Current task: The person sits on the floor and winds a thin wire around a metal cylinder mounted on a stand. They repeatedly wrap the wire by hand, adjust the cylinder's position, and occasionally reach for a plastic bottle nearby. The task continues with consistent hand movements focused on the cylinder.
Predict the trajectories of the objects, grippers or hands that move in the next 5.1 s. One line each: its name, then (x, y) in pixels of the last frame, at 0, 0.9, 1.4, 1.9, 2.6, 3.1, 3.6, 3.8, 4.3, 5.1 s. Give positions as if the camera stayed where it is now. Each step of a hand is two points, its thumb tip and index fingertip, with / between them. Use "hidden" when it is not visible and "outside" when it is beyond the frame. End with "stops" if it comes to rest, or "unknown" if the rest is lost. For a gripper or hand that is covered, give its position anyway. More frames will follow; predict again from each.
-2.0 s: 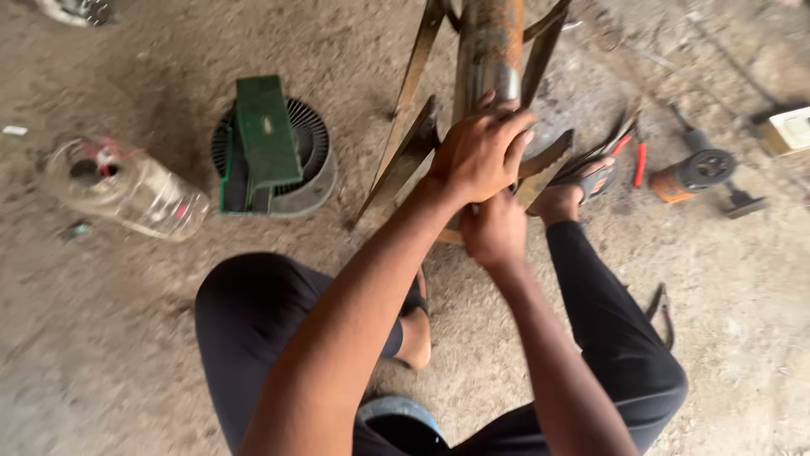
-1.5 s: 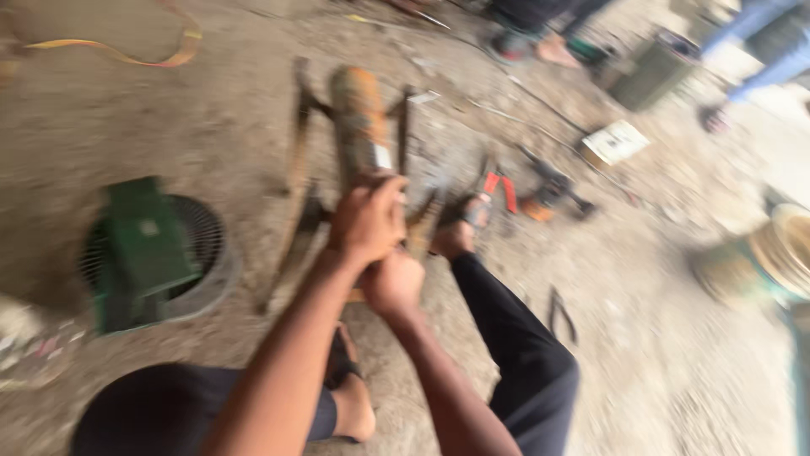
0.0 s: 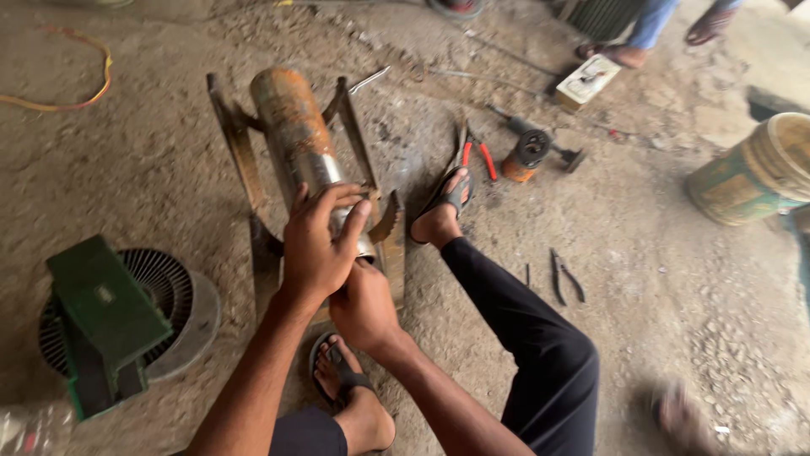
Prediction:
rusty steel cylinder: (310, 162) (305, 163) (302, 162) (302, 158) (299, 161) (310, 182) (307, 186) (304, 185) (304, 194) (294, 157)
short bent piece of thin wire: hidden hidden hidden hidden (354, 310) (500, 360) (460, 309) (451, 297) (432, 301) (432, 301)
left hand: (362, 204)/(355, 191) (362, 205)/(354, 191) (353, 201)/(347, 193) (355, 205)/(348, 197) (361, 195)/(353, 192) (347, 198)/(338, 182) (374, 212)/(364, 197) (370, 215)/(369, 208) (346, 190)/(354, 185) (353, 191)/(354, 185)
right hand: (341, 289)/(334, 275) (346, 286)/(342, 273) (343, 281)/(345, 274) (349, 302)/(347, 291) (386, 349)/(390, 349) (542, 397)/(544, 413) (509, 295)/(510, 299) (438, 331)/(439, 332) (378, 303)/(374, 289) (349, 272)/(347, 261)

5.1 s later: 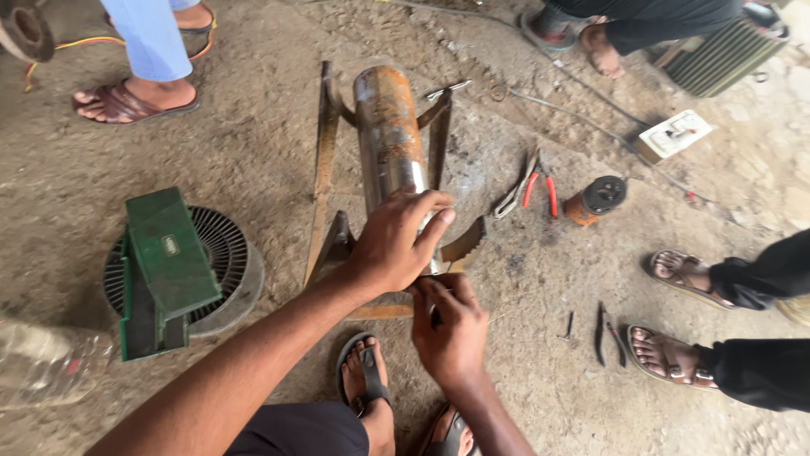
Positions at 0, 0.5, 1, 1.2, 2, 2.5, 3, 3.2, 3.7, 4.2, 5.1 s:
rusty steel cylinder: (395, 165) (396, 165) (398, 166) (401, 167) (397, 162) (395, 173) (410, 198) (405, 202) (423, 246) (427, 254) (397, 170)
left hand: (449, 214)/(446, 205) (462, 245)/(451, 217) (452, 235)/(447, 220) (443, 233)/(442, 217) (447, 229)/(445, 218) (439, 234)/(441, 220) (439, 237)/(441, 227) (433, 236)/(441, 222) (410, 233)/(443, 219) (414, 237)/(426, 238) (419, 227)/(437, 208)
right hand: (418, 292)/(420, 281) (414, 299)/(412, 287) (413, 312)/(406, 297) (401, 302)/(404, 273) (404, 300)/(407, 273) (405, 304)/(409, 282) (399, 307)/(399, 293) stops

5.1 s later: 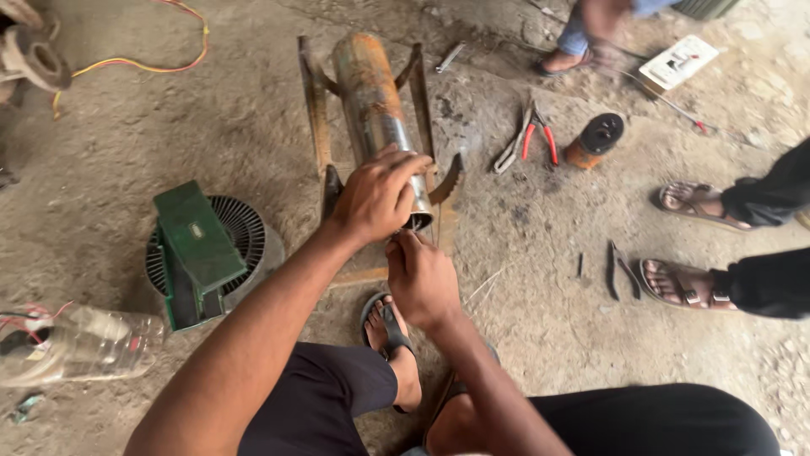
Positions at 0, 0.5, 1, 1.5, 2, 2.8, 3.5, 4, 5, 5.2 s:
rusty steel cylinder: (380, 124) (379, 126) (401, 182) (392, 152) (379, 135) (389, 157) (387, 163) (387, 163) hidden hidden
thin winding wire strands: (415, 227) (416, 227) (414, 231) (423, 227) (419, 222) (415, 232) (432, 230) (431, 228) hidden hidden
left hand: (408, 176)/(423, 157) (411, 180)/(421, 162) (412, 180)/(423, 166) (420, 182)/(427, 162) (398, 182)/(401, 167) (405, 186)/(400, 167) (413, 244)/(415, 236) (419, 252)/(413, 230) (419, 231)/(415, 225) (423, 224)/(426, 227)
right hand: (395, 245)/(395, 242) (415, 257)/(402, 250) (422, 260)/(411, 259) (437, 254)/(430, 241) (429, 245)/(431, 235) (422, 254)/(411, 254) (442, 261)/(433, 250) (442, 260)/(432, 254) unknown

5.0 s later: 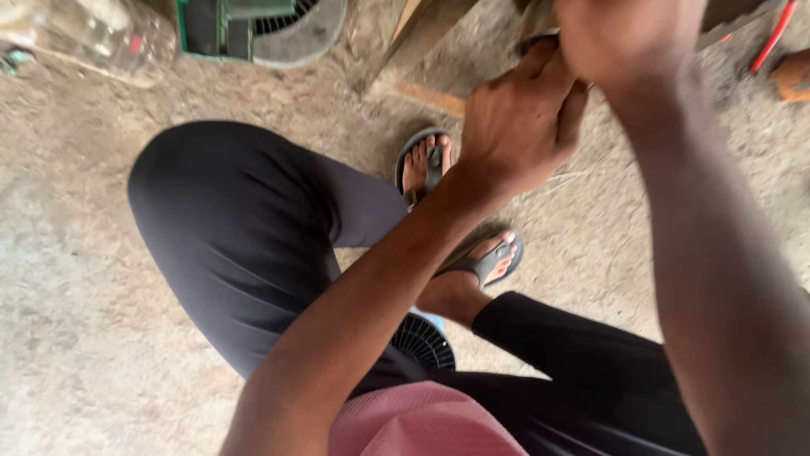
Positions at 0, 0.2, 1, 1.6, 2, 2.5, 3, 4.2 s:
rusty steel cylinder: hidden hidden (592, 1) (592, 1) (592, 1) outside outside outside
thin winding wire strands: hidden hidden (570, 66) (601, 71) (589, 71) (602, 82) hidden (631, 69)
left hand: (570, 77)/(568, 64) (582, 70)/(577, 76) (566, 111)/(561, 95) (520, 129)/(531, 66) (564, 141)/(591, 76) unknown

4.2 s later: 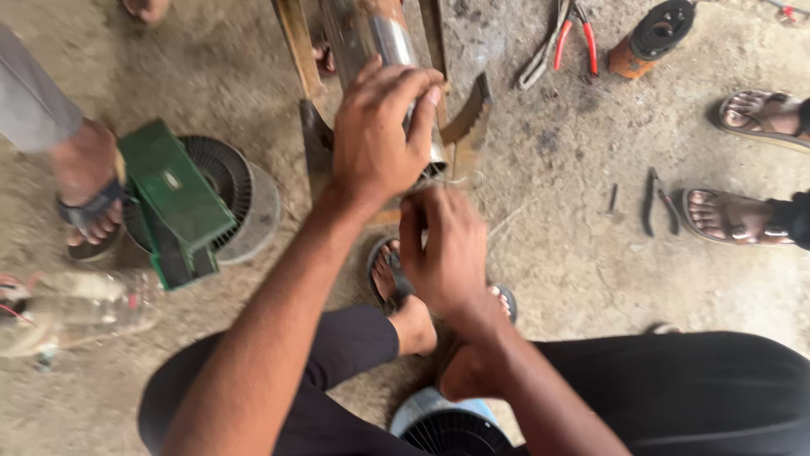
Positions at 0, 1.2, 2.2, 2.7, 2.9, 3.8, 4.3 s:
rusty steel cylinder: (377, 53) (356, 17) (357, 50) (369, 36) (359, 49) (355, 74) (438, 29)
metal cradle stand: (386, 114) (386, 114) (386, 114) (367, 82) (365, 94) (371, 102) (443, 73)
thin winding wire strands: (428, 180) (377, 185) (353, 195) stops
left hand: (432, 89)/(436, 80) (380, 165)/(373, 128) (300, 184)/(279, 162) (305, 77)/(328, 84) (275, 79)/(307, 92) (245, 102)/(284, 131) outside
right hand: (414, 207)/(415, 200) (423, 147)/(410, 153) (549, 55)/(534, 55) (504, 59)/(479, 88) (477, 89)/(450, 114) outside outside/(543, 5)

